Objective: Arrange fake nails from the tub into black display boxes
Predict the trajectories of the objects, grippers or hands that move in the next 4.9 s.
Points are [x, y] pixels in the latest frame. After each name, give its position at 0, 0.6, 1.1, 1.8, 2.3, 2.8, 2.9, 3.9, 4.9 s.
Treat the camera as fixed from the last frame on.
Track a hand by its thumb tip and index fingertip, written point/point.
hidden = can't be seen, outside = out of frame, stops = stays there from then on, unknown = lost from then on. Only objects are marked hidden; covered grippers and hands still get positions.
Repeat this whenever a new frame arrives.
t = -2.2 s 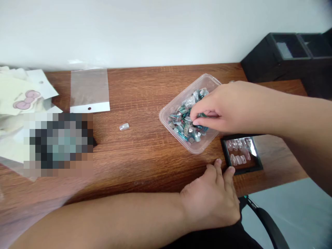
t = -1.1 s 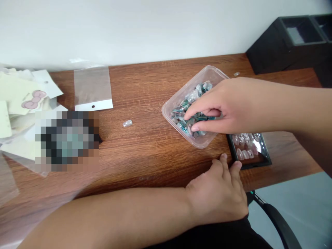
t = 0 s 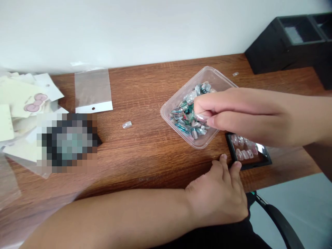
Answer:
glittery pink fake nail: [203, 118] [278, 129] outside [296, 129] [314, 135] [272, 149] [273, 149] [301, 156] [309, 182]
left hand: [239, 187]/[241, 174] [240, 186]/[239, 172] [239, 184]/[238, 170] [241, 183]/[241, 170] [242, 181]/[241, 169] [238, 182]/[239, 169] [237, 182]/[240, 169] [240, 181]/[241, 169] [237, 180]/[241, 169]

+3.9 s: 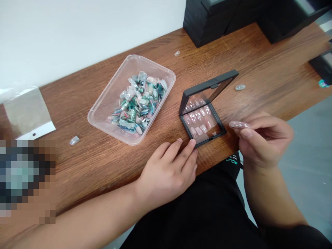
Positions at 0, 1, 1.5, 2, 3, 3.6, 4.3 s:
glittery pink fake nail: [238, 125] [245, 149] [272, 152] [215, 126] [215, 119] stops
right hand: [238, 130]/[244, 130] [254, 148]/[250, 153] [274, 145]/[270, 152] [214, 124]/[217, 125] [218, 123]/[222, 116] [209, 131]/[204, 123] [210, 130]/[205, 124]

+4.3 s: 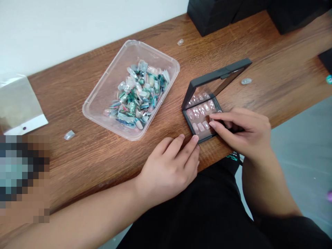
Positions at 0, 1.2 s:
right hand: [213, 126]/[209, 120] [223, 119]/[220, 114]

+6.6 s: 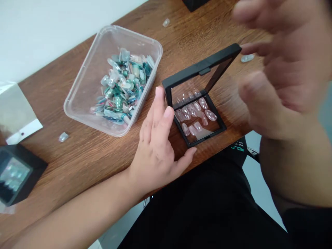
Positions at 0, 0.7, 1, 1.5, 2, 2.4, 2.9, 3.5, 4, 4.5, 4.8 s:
black display box with pink nails: [197, 116] [200, 118] [200, 120] [210, 130] [226, 165] [203, 181] outside [1, 186] [4, 185] [10, 171] [14, 167]
black display box with teal nails: [17, 175] [17, 175] [17, 175] [17, 175] [17, 175] [17, 175] [17, 175] [17, 175] [17, 175] [25, 171] [29, 168]
left hand: [200, 154]/[179, 106] [199, 159]/[193, 119] [197, 154]/[198, 121] [202, 170]/[213, 140] [217, 187]/[228, 175] [194, 241]/[198, 227] outside [43, 200]/[13, 179] [30, 197]/[17, 182] [41, 185]/outside [42, 180]/outside
right hand: [250, 76]/outside [219, 136]/[215, 127] [219, 134]/[213, 128] [216, 151]/[220, 146] [235, 176]/[243, 195] [218, 182]/[223, 194] [207, 173]/[203, 183] [210, 175]/[205, 182] [208, 175]/[204, 182] [205, 173]/[201, 179] [203, 173]/[200, 182]

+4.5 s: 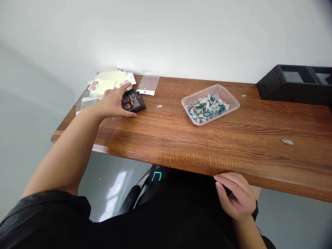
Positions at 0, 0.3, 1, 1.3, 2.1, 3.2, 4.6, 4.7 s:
black display box with pink nails: [131, 100] [132, 100] [142, 132] [138, 132] [122, 123] [121, 117] [118, 114] [118, 114]
black display box with teal nails: [134, 104] [135, 104] [145, 135] [141, 135] [126, 126] [124, 121] hidden hidden
left hand: [136, 114]/[130, 83] [136, 113]/[132, 84] [139, 144]/[153, 113] [130, 141]/[149, 121] [113, 131]/[129, 114] [127, 134]/[129, 114] [240, 198]/[252, 200] [239, 188]/[251, 188]
right hand: [218, 182]/[215, 180] [217, 180]/[215, 180] [217, 181]/[215, 179] [216, 180]/[214, 179] [214, 179]/[212, 179] [212, 178]/[211, 179] [231, 208]/[220, 189] [247, 214]/[229, 192]

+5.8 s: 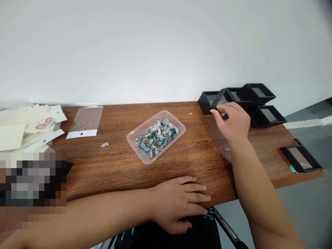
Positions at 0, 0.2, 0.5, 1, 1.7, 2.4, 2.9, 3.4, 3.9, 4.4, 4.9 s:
empty black display box: [222, 102] [220, 105] [198, 145] [191, 157] [188, 167] [182, 162] [185, 148] [184, 158] [185, 160] [186, 165] [186, 162]
left hand: [191, 226]/[206, 214] [199, 206]/[213, 196] [200, 187]/[195, 170] [201, 186]/[192, 172] [193, 186]/[190, 177] [188, 170]/[179, 165] [182, 165]/[183, 152] [193, 175]/[182, 161] [192, 181]/[180, 167] [196, 186]/[182, 166] [192, 180]/[182, 166]
right hand: [214, 110]/[215, 110] [224, 110]/[226, 111] [217, 144]/[213, 145] [199, 170]/[202, 164] [180, 159]/[191, 159] [183, 166]/[200, 172] [188, 168]/[190, 167] [185, 160]/[191, 162] [183, 170]/[200, 176] [185, 168]/[202, 175] [184, 167]/[200, 173]

